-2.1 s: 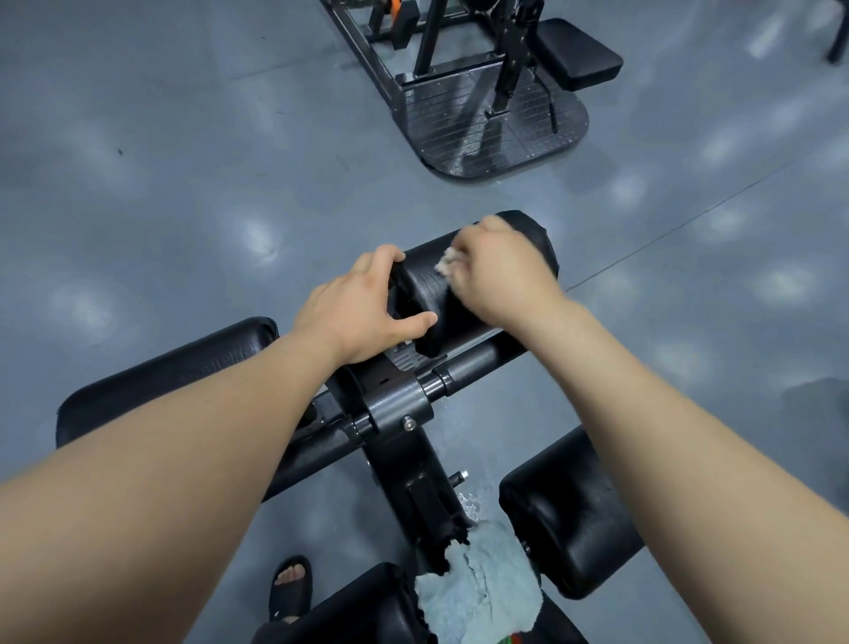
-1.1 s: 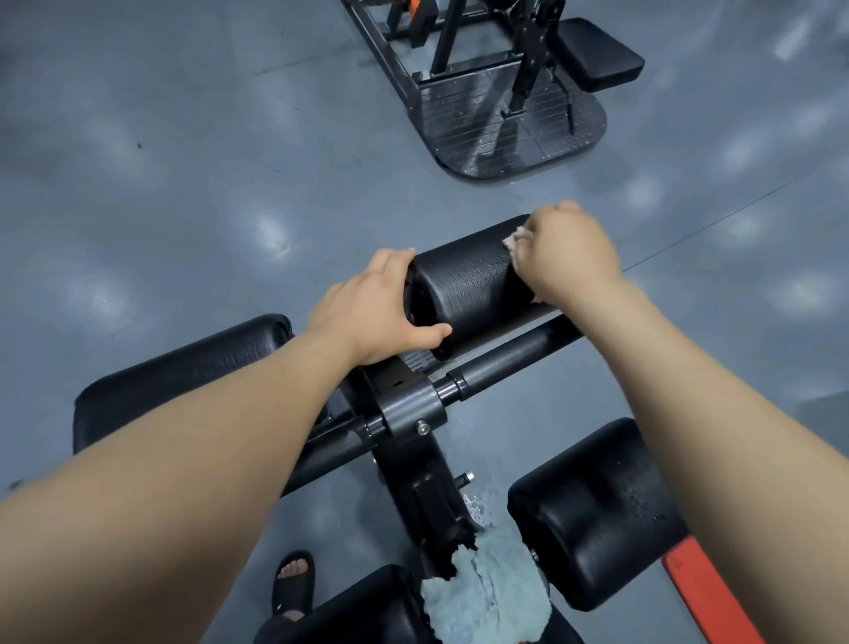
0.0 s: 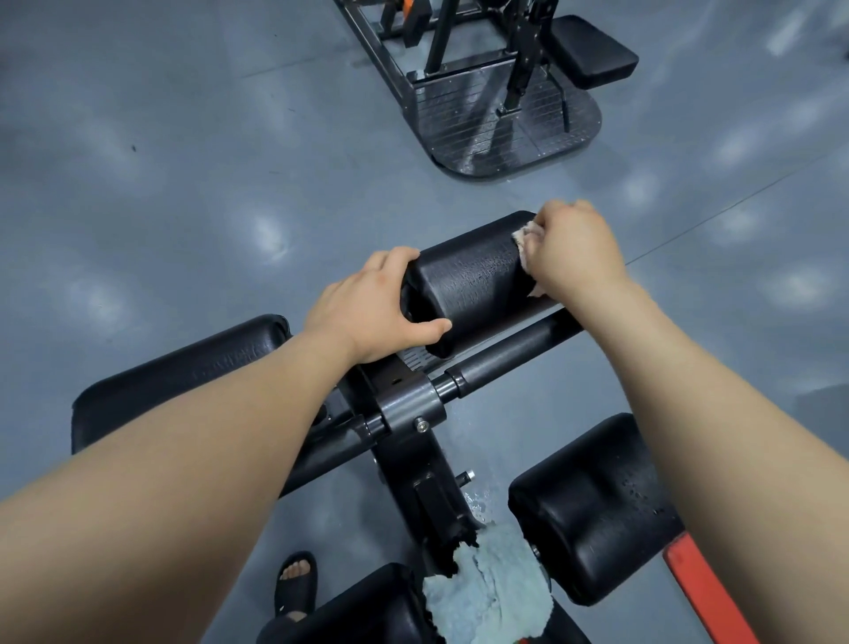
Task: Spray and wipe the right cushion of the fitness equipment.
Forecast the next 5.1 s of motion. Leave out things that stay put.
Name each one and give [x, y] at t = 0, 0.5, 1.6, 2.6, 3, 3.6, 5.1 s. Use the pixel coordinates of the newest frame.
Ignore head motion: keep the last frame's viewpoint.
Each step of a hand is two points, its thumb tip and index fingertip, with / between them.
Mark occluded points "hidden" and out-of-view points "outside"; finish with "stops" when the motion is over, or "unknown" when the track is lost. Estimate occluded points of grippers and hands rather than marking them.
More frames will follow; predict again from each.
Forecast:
beige cloth: [527, 242] [520, 239] [528, 242] [518, 243] [454, 267] [454, 295] [320, 435]
left hand: [448, 322]/[416, 251] [447, 319]/[415, 252] [445, 326]/[414, 253] [439, 298]/[413, 253] [446, 308]/[414, 250] [443, 308]/[414, 249] [266, 372]/[271, 374]
right hand: [537, 230]/[542, 231] [530, 230]/[532, 229] [538, 231]/[544, 231] [524, 232]/[531, 232] [462, 256]/[464, 252] [460, 272]/[462, 285] [368, 450]/[355, 475]

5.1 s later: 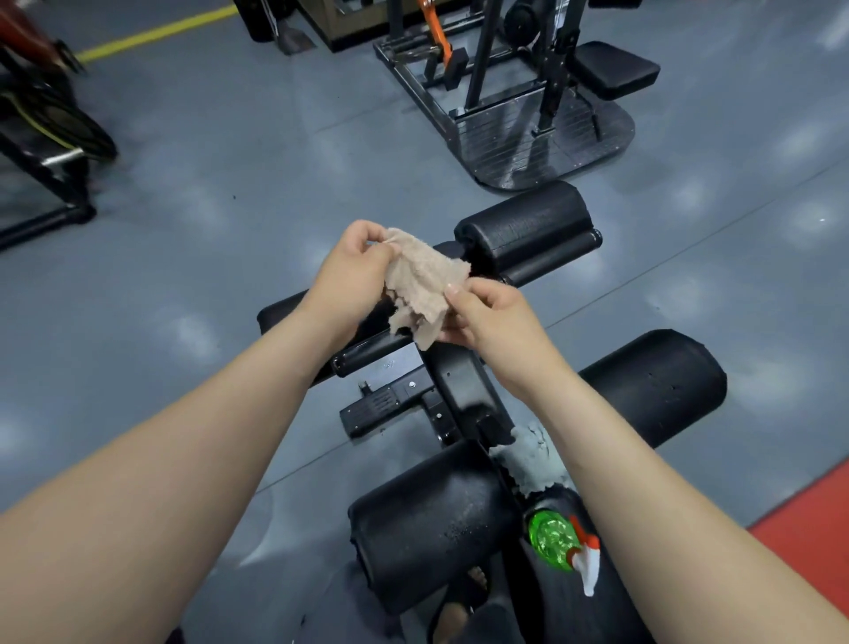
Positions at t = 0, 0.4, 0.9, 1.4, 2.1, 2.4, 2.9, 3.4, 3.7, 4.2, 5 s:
beige cloth: [422, 283] [429, 305] [397, 320] [411, 315] [402, 318] [428, 324] [418, 315] [394, 364] [423, 349] [430, 324] [407, 349]
light blue-green cloth: [533, 458] [533, 458] [533, 458] [533, 458] [533, 458] [533, 458] [533, 458] [533, 458] [533, 458] [520, 457] [475, 342]
left hand: [394, 243]/[396, 244] [388, 274]/[402, 273] [382, 295]/[395, 285] [375, 280]/[391, 290] [359, 272]/[361, 294] [383, 291]/[362, 326] [351, 249]/[364, 292] [360, 306]/[349, 283] [408, 329]/[389, 340] [421, 336]/[419, 313] [464, 312]/[454, 326]
right hand: [450, 291]/[441, 315] [461, 291]/[417, 307] [405, 337]/[404, 333] [445, 308]/[437, 322] [447, 303]/[453, 330] [507, 286]/[486, 294] [459, 356]/[459, 363] [420, 383]/[420, 377] [464, 377]/[463, 389] [537, 456]/[528, 452] [489, 344]/[494, 348]

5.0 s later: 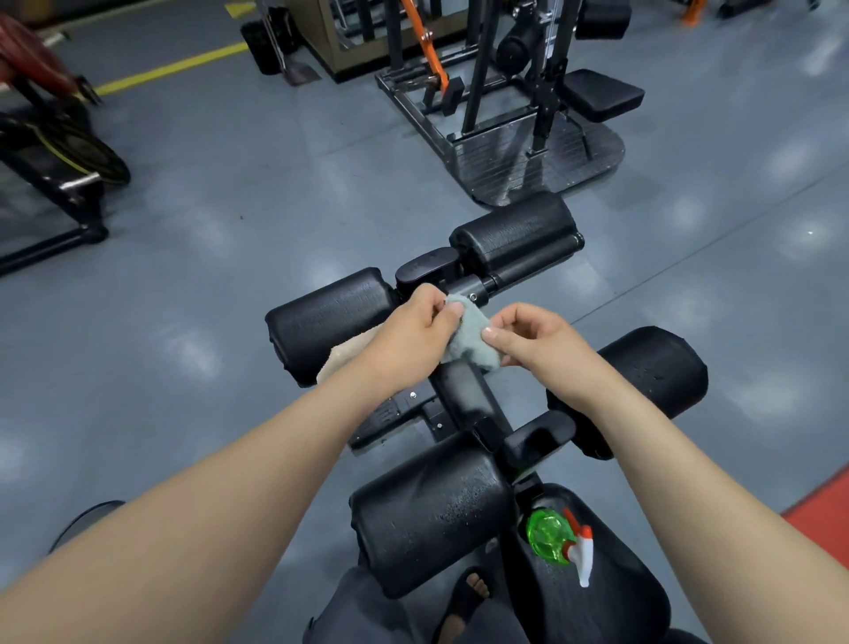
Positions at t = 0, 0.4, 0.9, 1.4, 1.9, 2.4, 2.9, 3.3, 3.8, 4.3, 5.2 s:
light blue-green cloth: [470, 335] [473, 310] [503, 309] [518, 299] [530, 263] [552, 204] [541, 199] [482, 213] [479, 213] [528, 196] [549, 210]
left hand: [458, 303]/[449, 316] [438, 293]/[454, 286] [458, 290]/[457, 317] [512, 305]/[492, 299] [496, 225]/[514, 267] [469, 234]/[466, 225] [490, 264]/[458, 223] [491, 265]/[460, 223] [491, 265]/[461, 224] [491, 263]/[460, 223] [487, 250]/[455, 220]
right hand: [480, 330]/[485, 334] [524, 291]/[527, 282] [517, 324]/[507, 285] [542, 276]/[523, 294] [509, 276]/[514, 259] [557, 212]/[552, 208] [559, 205]/[561, 195] [490, 233]/[489, 232] [486, 234]/[487, 242] [544, 205]/[549, 208] [564, 215]/[568, 215]

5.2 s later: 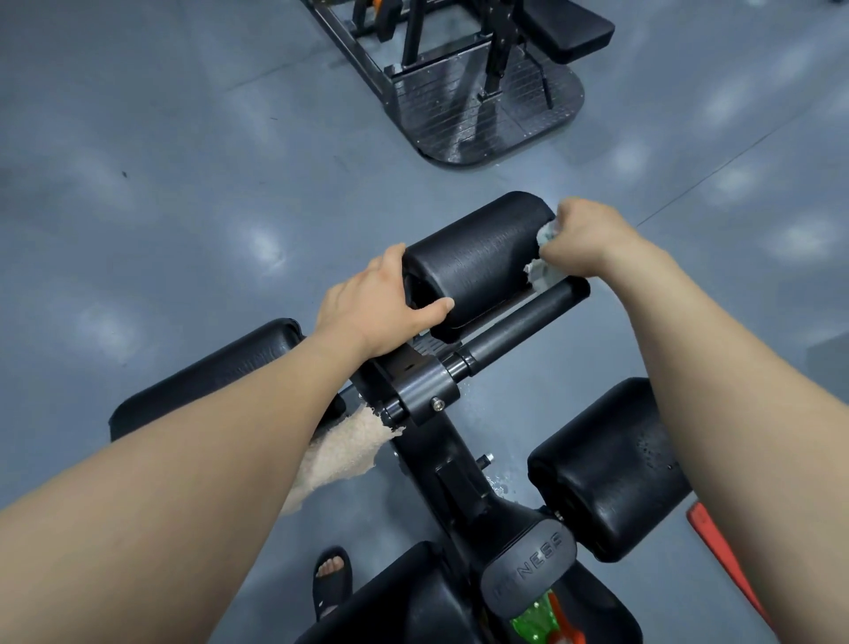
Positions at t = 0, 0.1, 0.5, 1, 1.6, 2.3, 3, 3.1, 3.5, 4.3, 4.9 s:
light blue-green cloth: [545, 252] [542, 245] [430, 271] [448, 259] [524, 205] [512, 221] [507, 215] [474, 235] [507, 221] [455, 259] [454, 256]
left hand: [450, 297]/[401, 240] [449, 295]/[404, 245] [452, 312]/[408, 257] [455, 315]/[410, 254] [446, 293]/[415, 257] [456, 316]/[409, 253] [454, 312]/[410, 248] [454, 316]/[412, 250] [452, 310]/[408, 241] [455, 316]/[414, 247] [451, 315]/[412, 252]
right hand: [554, 238]/[560, 239] [559, 216]/[561, 213] [444, 265]/[433, 256] [472, 272]/[448, 252] [531, 203]/[529, 206] [540, 231]/[512, 225] [517, 226]/[503, 223] [482, 240]/[465, 236] [527, 230]/[507, 216] [474, 258]/[449, 253] [467, 253]/[450, 247]

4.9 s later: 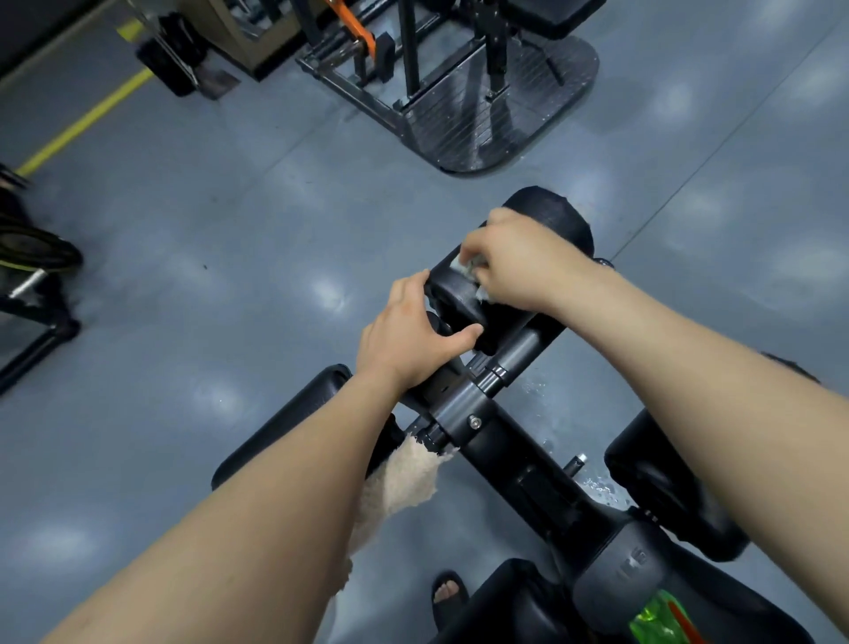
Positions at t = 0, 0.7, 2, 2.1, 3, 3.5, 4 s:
light blue-green cloth: [468, 270] [521, 219] [490, 250] [530, 210] [478, 275] [466, 299] [467, 298]
left hand: [479, 327]/[430, 275] [482, 328]/[429, 273] [480, 331]/[426, 271] [477, 327]/[431, 273] [427, 303]/[426, 271] [428, 311]/[430, 292] [461, 324]/[436, 310]
right hand: [479, 264]/[463, 262] [530, 220]/[523, 210] [500, 255]/[491, 241] [536, 222]/[534, 205] [494, 278]/[478, 272] [467, 282]/[471, 275] [476, 273]/[492, 290]

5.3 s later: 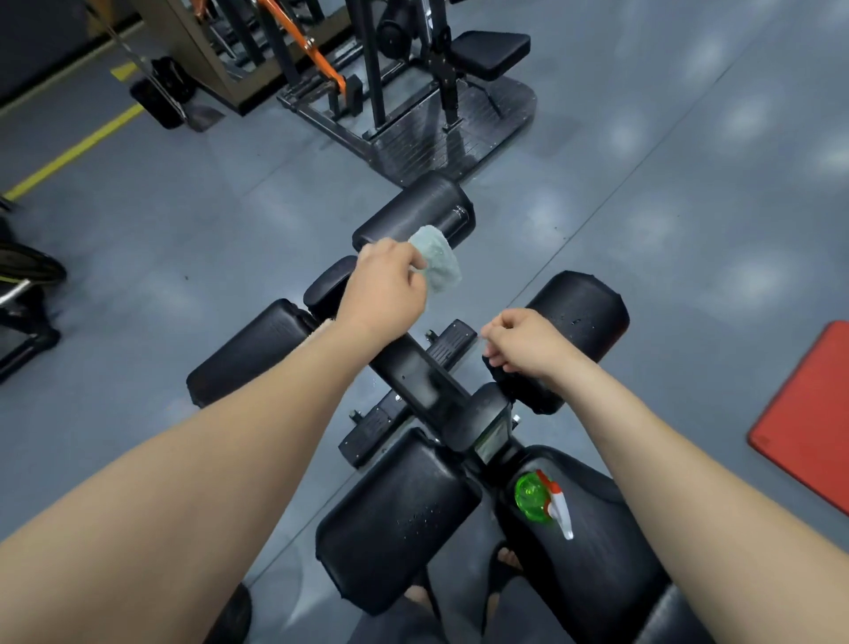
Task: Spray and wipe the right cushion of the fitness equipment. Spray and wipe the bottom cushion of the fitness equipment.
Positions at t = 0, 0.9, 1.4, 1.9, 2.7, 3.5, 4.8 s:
green spray bottle: [539, 499] [538, 494] [549, 477] [498, 464] [533, 621] [521, 626] outside
left hand: [406, 271]/[421, 264] [451, 431]/[465, 423] [518, 462]/[524, 445] [443, 429]/[450, 414] [345, 583]/[339, 534] [323, 600]/[322, 551] [335, 578]/[319, 541]
right hand: [491, 329]/[485, 339] [557, 507]/[561, 500] [545, 465]/[544, 468] [472, 457]/[472, 451] [451, 593]/[429, 579] [461, 593]/[480, 611] [464, 633]/outside

